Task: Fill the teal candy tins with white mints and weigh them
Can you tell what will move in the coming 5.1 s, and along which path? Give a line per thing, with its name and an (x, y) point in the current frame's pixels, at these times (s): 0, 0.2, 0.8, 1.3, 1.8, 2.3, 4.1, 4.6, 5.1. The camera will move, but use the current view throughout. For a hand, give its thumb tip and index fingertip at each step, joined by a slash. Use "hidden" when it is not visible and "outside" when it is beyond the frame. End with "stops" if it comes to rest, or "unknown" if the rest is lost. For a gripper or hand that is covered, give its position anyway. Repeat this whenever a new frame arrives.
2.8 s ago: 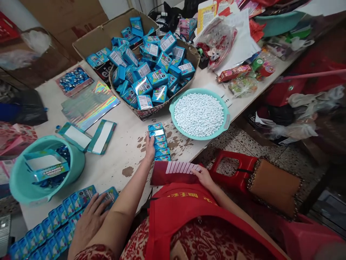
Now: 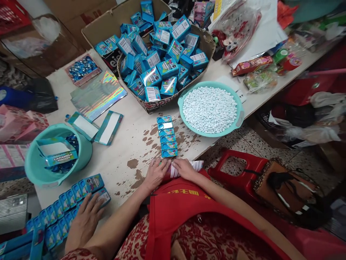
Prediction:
holographic sticker sheet: (176, 170) (175, 170) (167, 165) (175, 166) (178, 165) (171, 167) (171, 172) (168, 172) (174, 168)
right hand: (172, 163)/(173, 167) (173, 162)/(173, 166) (172, 158)/(174, 158) (178, 154)/(179, 149) (191, 147)/(189, 151) (175, 152)/(177, 147) (181, 165)/(182, 165) (175, 163)/(173, 160) (163, 174)/(159, 168)

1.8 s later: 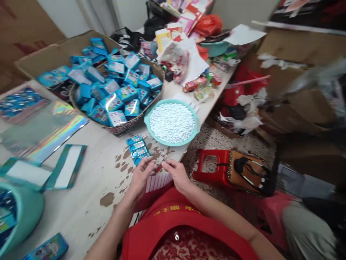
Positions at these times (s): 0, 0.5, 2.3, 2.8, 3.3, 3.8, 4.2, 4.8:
holographic sticker sheet: (155, 185) (150, 189) (153, 194) (149, 196) (155, 189) (149, 196) (149, 196) (154, 191)
left hand: (153, 163)/(152, 158) (142, 175)/(141, 179) (140, 196)/(138, 201) outside (123, 196)/(124, 201) (125, 187)/(127, 188) (135, 198)/(135, 197) (134, 194)/(131, 201)
right hand: (162, 163)/(162, 167) (149, 173)/(152, 166) (161, 183)/(163, 182) (153, 184)/(152, 180) (144, 200)/(138, 195) (136, 192)/(138, 194) (141, 188)/(138, 187) (138, 193)/(139, 194)

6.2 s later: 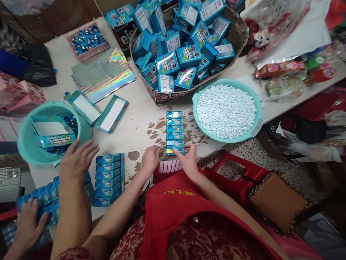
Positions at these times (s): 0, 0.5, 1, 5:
left hand: (161, 149)/(162, 150) (159, 164)/(157, 163) (155, 163)/(155, 156) unknown
right hand: (176, 148)/(184, 145) (170, 160)/(168, 158) (160, 166)/(155, 160) outside

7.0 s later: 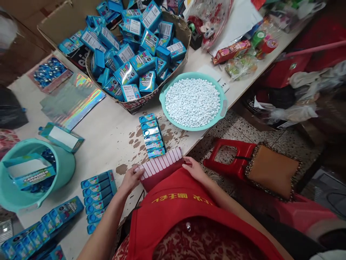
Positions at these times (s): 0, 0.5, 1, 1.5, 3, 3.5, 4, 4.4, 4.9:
holographic sticker sheet: (162, 168) (171, 176) (166, 179) (172, 174) (183, 149) (198, 144) (199, 148) (200, 151) (193, 152)
left hand: (146, 170)/(143, 172) (145, 195)/(151, 194) (160, 187)/(162, 178) (165, 175)/(166, 159) (156, 151)/(154, 147) unknown
right hand: (182, 165)/(182, 159) (189, 174)/(188, 173) (187, 179)/(180, 172) (189, 171)/(186, 176) (219, 153)/(220, 144) (232, 149)/(230, 145) (245, 175)/(240, 170) (230, 191)/(227, 183) (225, 153)/(228, 142)

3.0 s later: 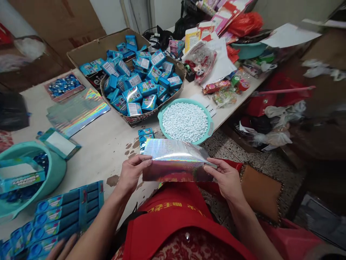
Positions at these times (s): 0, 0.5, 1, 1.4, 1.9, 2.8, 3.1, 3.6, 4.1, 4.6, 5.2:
holographic sticker sheet: (176, 160) (178, 157) (184, 161) (188, 165) (184, 165) (181, 179) (172, 181) (156, 191) (151, 198) (152, 182) (147, 182)
right hand: (205, 166)/(207, 159) (216, 164)/(215, 160) (228, 189)/(225, 185) (216, 204)/(214, 197) (210, 167)/(215, 158) (189, 172)/(190, 175) (189, 167)/(188, 169) (169, 167)/(169, 169) (162, 174)/(162, 177) (164, 165)/(162, 168) (169, 171)/(164, 163)

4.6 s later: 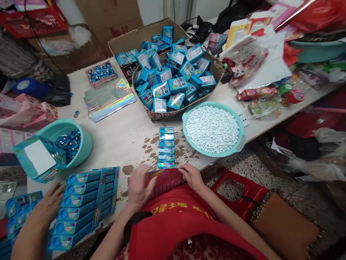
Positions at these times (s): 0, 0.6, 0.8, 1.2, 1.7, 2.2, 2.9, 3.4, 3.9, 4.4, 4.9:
holographic sticker sheet: (165, 181) (160, 179) (159, 179) (160, 177) (160, 177) (156, 180) (158, 183) (158, 183) (155, 180) stops
holographic sticker strip: hidden hidden hidden hidden (182, 170) (186, 172) (162, 144) (167, 144) stops
holographic sticker strip: hidden hidden hidden hidden hidden hidden hidden hidden hidden (177, 169) (176, 159)
left hand: (153, 178)/(149, 168) (174, 168)/(173, 171) (174, 168)/(173, 171) (174, 167)/(173, 170) (174, 167)/(173, 170) (179, 168)/(183, 163) (157, 143)/(157, 141) (163, 143)/(161, 142) (172, 167)/(171, 169) (171, 165)/(170, 169) (172, 160)/(171, 164)
right hand: (181, 169)/(178, 171) (184, 175)/(181, 166) (183, 176)/(180, 166) (182, 176)/(180, 166) (184, 177)/(184, 177) (193, 173)/(196, 177) (168, 142)/(169, 145) (169, 142)/(175, 139) (181, 168)/(178, 161) (178, 177)/(176, 175) (179, 156)/(180, 159)

